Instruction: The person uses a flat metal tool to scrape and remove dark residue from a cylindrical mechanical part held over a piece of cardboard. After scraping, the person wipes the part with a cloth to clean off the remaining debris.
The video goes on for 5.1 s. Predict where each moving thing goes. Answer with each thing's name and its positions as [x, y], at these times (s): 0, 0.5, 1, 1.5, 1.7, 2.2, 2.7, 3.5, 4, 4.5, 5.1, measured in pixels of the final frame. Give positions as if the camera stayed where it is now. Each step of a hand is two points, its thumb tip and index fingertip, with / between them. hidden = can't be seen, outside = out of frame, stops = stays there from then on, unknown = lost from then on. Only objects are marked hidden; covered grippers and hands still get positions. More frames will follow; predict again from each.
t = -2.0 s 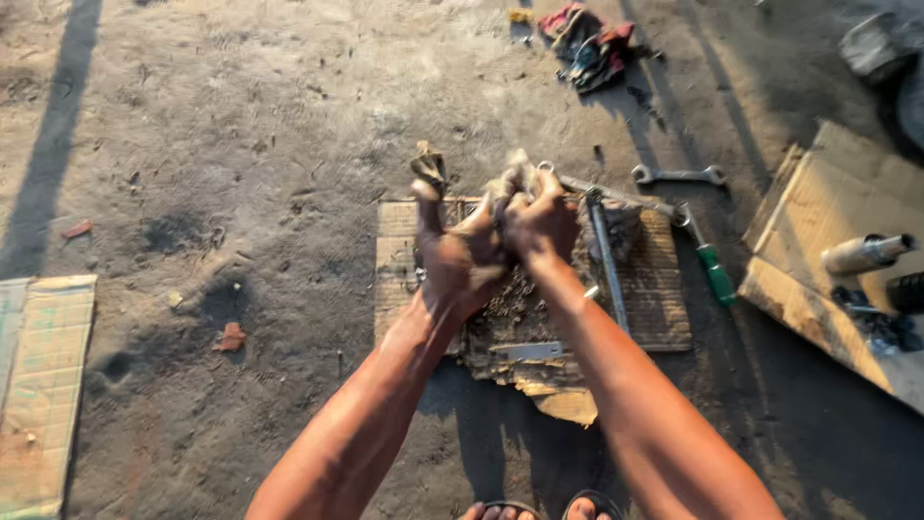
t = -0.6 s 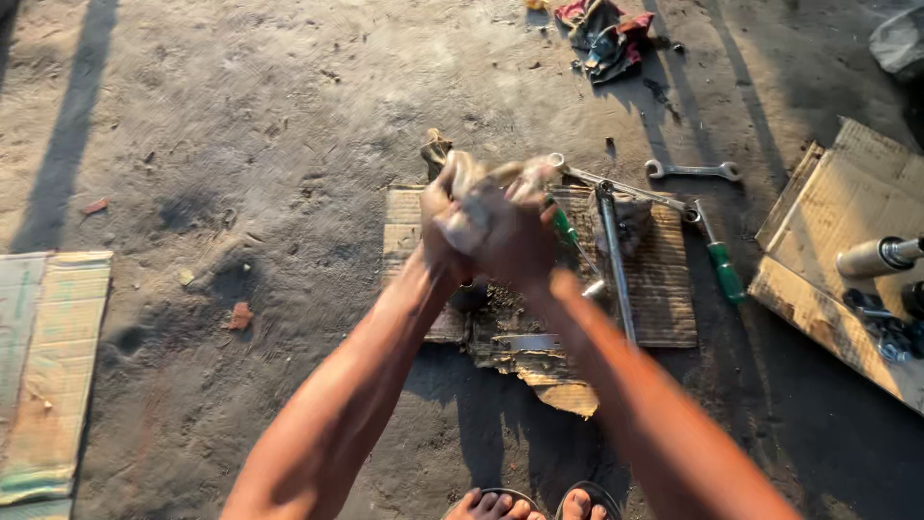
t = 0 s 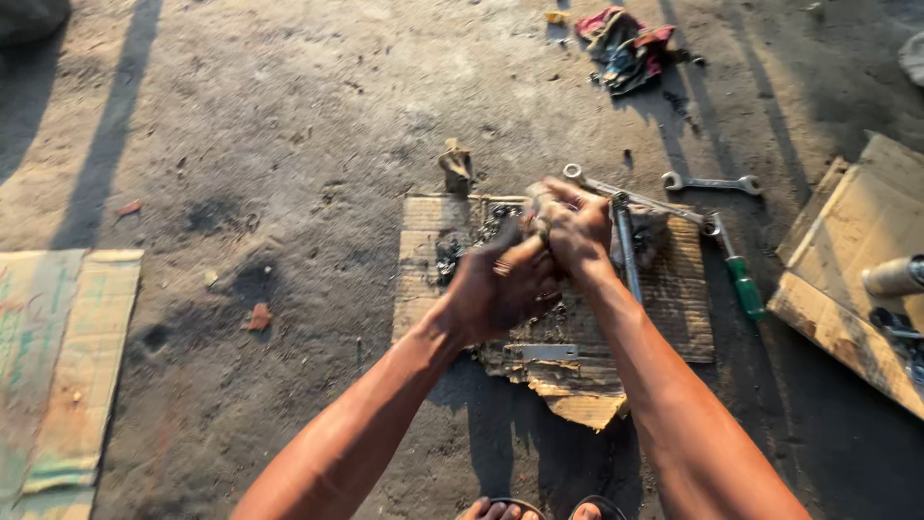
dirty grey cloth: [543, 217] [523, 207] [479, 238] [513, 217] [523, 219] [551, 225] [563, 213] [537, 237] [572, 226] [523, 250] [560, 243]
dark cylindrical mechanical part: [484, 301] [484, 301] [484, 301] [484, 301] [484, 301] [480, 293] [463, 206] [495, 264] [554, 209] hidden hidden
left hand: [508, 217]/[537, 240] [501, 227]/[544, 236] [452, 187]/[519, 202] [429, 163]/[510, 160] [460, 177]/[533, 180] [476, 327]/[477, 266] [461, 243]/[456, 203] [528, 274]/[536, 261] [562, 251]/[554, 232] [520, 223]/[514, 216] [555, 189]/[553, 169]
right hand: [544, 198]/[537, 176] [525, 206]/[510, 181] [490, 225]/[481, 198] [531, 221]/[528, 186] [540, 214]/[546, 180] [554, 215]/[556, 192] [566, 168]/[559, 171] [559, 267]/[533, 209] [565, 187]/[568, 192] [533, 189]/[529, 177] [567, 154]/[563, 167]

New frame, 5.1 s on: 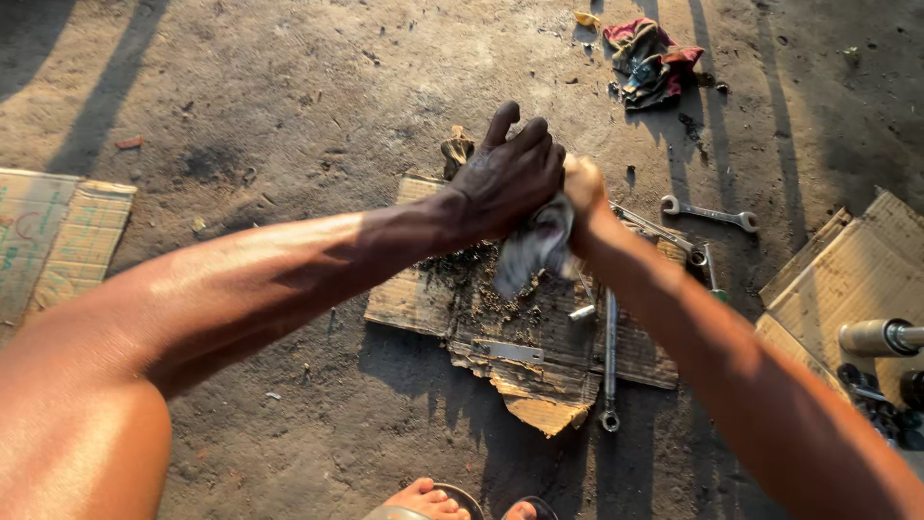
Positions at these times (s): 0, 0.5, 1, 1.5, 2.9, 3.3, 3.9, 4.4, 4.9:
dirty grey cloth: [537, 243] [512, 276] [537, 229] [572, 180] [532, 231] [563, 188] [534, 206] [522, 210] [510, 212]
dark cylindrical mechanical part: hidden [458, 238] [469, 227] [481, 214] [503, 199] [495, 242] hidden hidden [479, 234]
left hand: [536, 188]/[534, 166] [506, 254]/[522, 242] [535, 185]/[531, 155] [469, 268]/[503, 246] [517, 226]/[515, 183] [488, 285]/[511, 240] [529, 217]/[521, 207] [528, 206]/[524, 189] [513, 220]/[527, 193]
right hand: [555, 154]/[551, 166] [512, 214]/[519, 190] [562, 145]/[550, 154] [561, 195]/[574, 184] [520, 203]/[529, 183] [548, 191]/[540, 179] [524, 177]/[538, 173] [542, 155]/[530, 143] [506, 186]/[492, 157]

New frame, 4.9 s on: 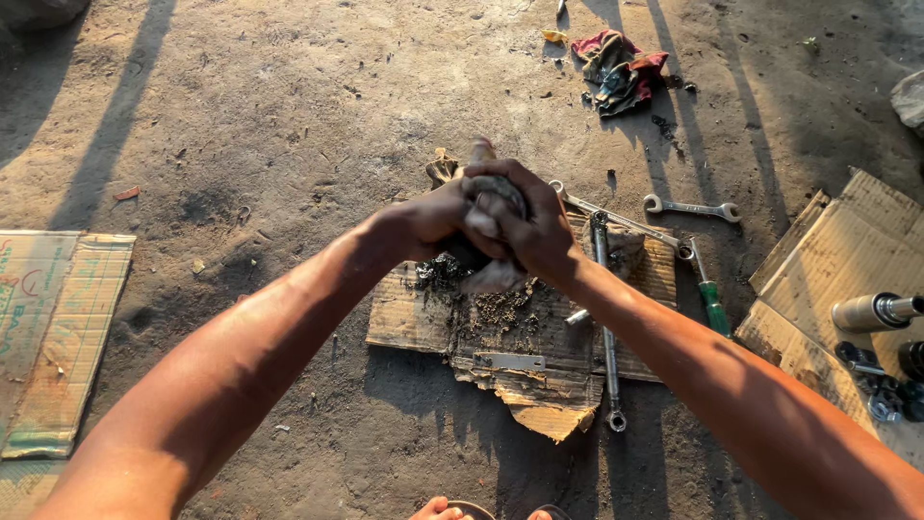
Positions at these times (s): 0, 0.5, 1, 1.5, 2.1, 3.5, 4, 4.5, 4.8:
dirty grey cloth: [494, 224] [542, 259] [486, 268] [531, 261] [564, 244] [576, 173] [498, 216] [520, 202] [560, 191]
dark cylindrical mechanical part: [465, 248] [460, 246] [454, 244] [460, 228] [465, 210] [438, 220] [474, 247] [476, 217] [478, 222]
left hand: [498, 231]/[511, 204] [522, 212]/[548, 154] [481, 261]/[526, 195] [508, 225]/[534, 162] [484, 187]/[475, 195] [441, 149]/[489, 184] [491, 171]/[516, 203] [506, 198]/[502, 216] [485, 193]/[491, 200]
right hand: [488, 199]/[472, 172] [520, 182]/[518, 201] [494, 224]/[491, 206] [514, 187]/[507, 204] [566, 196]/[568, 204] [543, 182]/[588, 155] [480, 221]/[505, 185] [524, 177]/[519, 170] [556, 191]/[548, 182]

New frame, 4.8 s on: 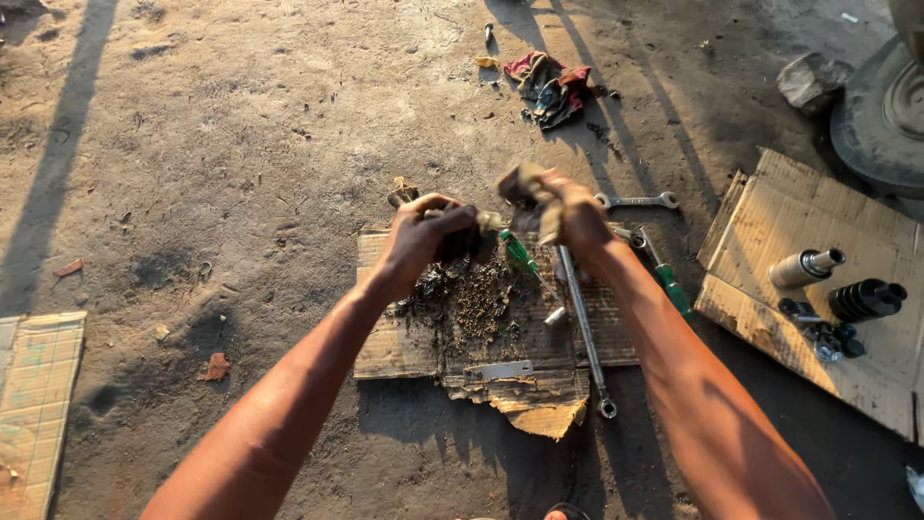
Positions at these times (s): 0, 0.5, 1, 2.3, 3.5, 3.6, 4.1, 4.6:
dirty grey cloth: [531, 199] [500, 216] [521, 222] [495, 227] [489, 211] [486, 218] [493, 218] [494, 210]
dark cylindrical mechanical part: [462, 235] [478, 230] [476, 230] [482, 206] hidden hidden hidden [475, 200]
left hand: [468, 207]/[471, 213] [476, 204]/[479, 221] [485, 219]/[488, 214] [475, 188]/[479, 206] [473, 174]/[473, 193] [464, 176]/[471, 205] [474, 193]/[488, 218] [470, 174]/[470, 184]
right hand: [528, 199]/[518, 192] [502, 207]/[494, 200] [534, 195]/[518, 202] [503, 191]/[496, 194] [497, 176]/[483, 186] [491, 181]/[483, 188] [483, 227]/[477, 206] [496, 175]/[488, 191]

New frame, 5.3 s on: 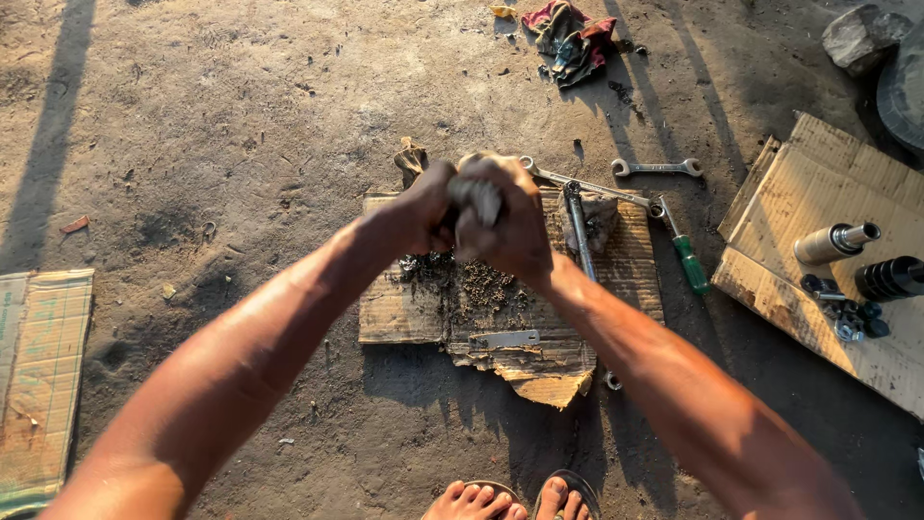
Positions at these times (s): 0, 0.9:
dark cylindrical mechanical part: [449, 221] [465, 201]
right hand: [465, 211]/[465, 181] [496, 212]/[500, 184]

